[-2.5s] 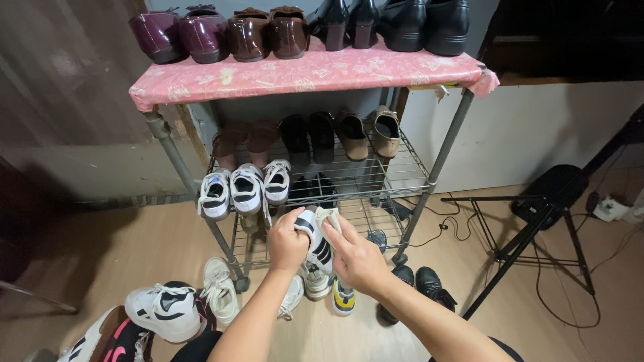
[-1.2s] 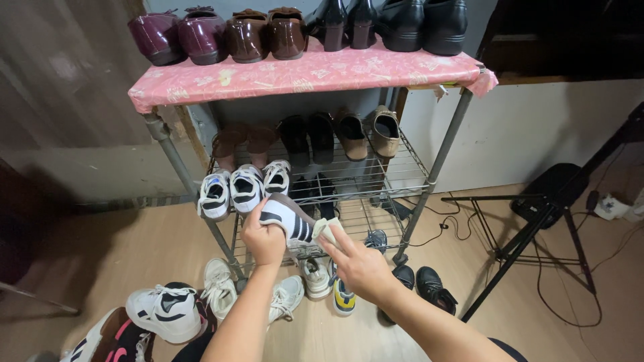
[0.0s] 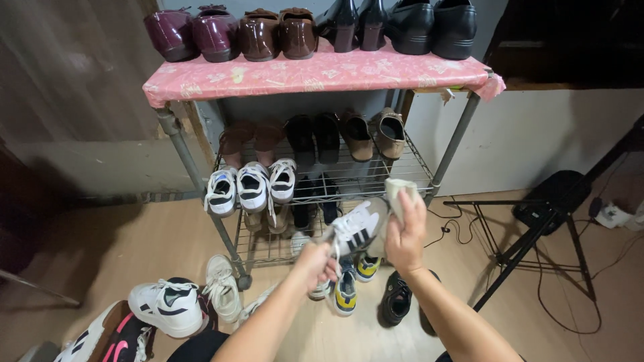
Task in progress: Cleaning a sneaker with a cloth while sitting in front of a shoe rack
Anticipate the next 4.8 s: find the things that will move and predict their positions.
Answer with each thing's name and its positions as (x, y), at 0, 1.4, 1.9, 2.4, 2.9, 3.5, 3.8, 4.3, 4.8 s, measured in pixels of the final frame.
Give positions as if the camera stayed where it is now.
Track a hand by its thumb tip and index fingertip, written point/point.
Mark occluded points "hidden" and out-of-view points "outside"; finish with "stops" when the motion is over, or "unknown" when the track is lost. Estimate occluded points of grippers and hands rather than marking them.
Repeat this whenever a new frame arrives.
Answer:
white sneaker with black stripes: (352, 231) (320, 198) (323, 201) (343, 219) (328, 204) (329, 199) (312, 184) (310, 182) (307, 183)
beige cleaning cloth: (399, 198) (331, 235) (363, 212) (363, 200) (347, 220) (345, 227) (340, 209) (332, 198) (321, 196)
left hand: (332, 248)/(336, 256) (315, 228)/(323, 234) (328, 230)/(335, 244) (342, 243)/(347, 257) (325, 231)/(334, 244) (317, 222)/(320, 238) (314, 207)/(316, 228) (318, 200)/(306, 205) (308, 205)/(297, 206)
right hand: (394, 215)/(398, 191) (345, 268)/(323, 243) (379, 233)/(360, 211) (372, 227)/(358, 206) (359, 253)/(339, 229) (353, 246)/(339, 223) (346, 229)/(337, 203) (334, 209)/(330, 186) (321, 218)/(315, 187)

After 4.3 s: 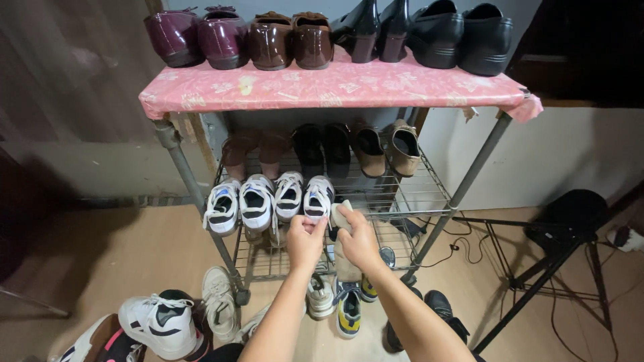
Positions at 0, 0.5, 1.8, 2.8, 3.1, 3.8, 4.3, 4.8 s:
beige cleaning cloth: (341, 217) (329, 216) (301, 222) (311, 229) (320, 228) (304, 215) (335, 224) (327, 219)
left hand: (326, 219)/(313, 223) (315, 223)/(303, 224) (308, 196)/(308, 198) (306, 200)/(306, 203) stops
right hand: (343, 230)/(339, 205) (329, 239)/(323, 206) (314, 243)/(295, 229) (327, 243)/(316, 236) (333, 242)/(322, 233) (318, 234)/(304, 225) (348, 239)/(336, 230) (336, 241)/(323, 227)

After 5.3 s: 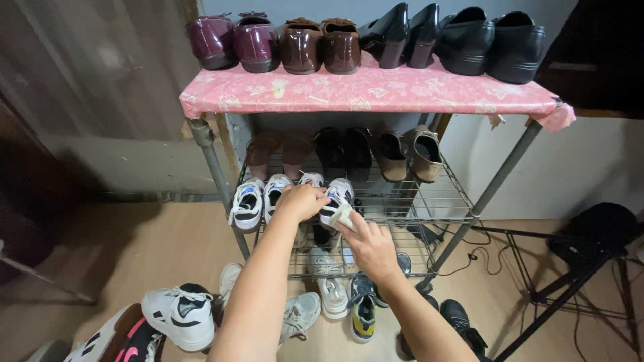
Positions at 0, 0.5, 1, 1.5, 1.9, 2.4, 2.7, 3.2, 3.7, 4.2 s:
beige cleaning cloth: (343, 217) (358, 213) (358, 214) (343, 221) (345, 219) (347, 217) (362, 213) (395, 237) (369, 270) (354, 281)
left hand: (325, 198)/(328, 204) (326, 199)/(328, 204) (326, 200)/(327, 204) (326, 198)/(328, 204) (326, 199)/(327, 205) (326, 198)/(328, 205) (326, 198)/(327, 204) (324, 191)/(328, 179) (374, 282)/(364, 264) (359, 276)/(352, 269)
right hand: (350, 235)/(337, 223) (362, 230)/(358, 222) (361, 232)/(353, 218) (349, 235)/(337, 224) (351, 233)/(341, 223) (356, 234)/(344, 226) (364, 230)/(356, 215) (401, 257)/(396, 230) (374, 284)/(369, 254) (360, 294)/(355, 262)

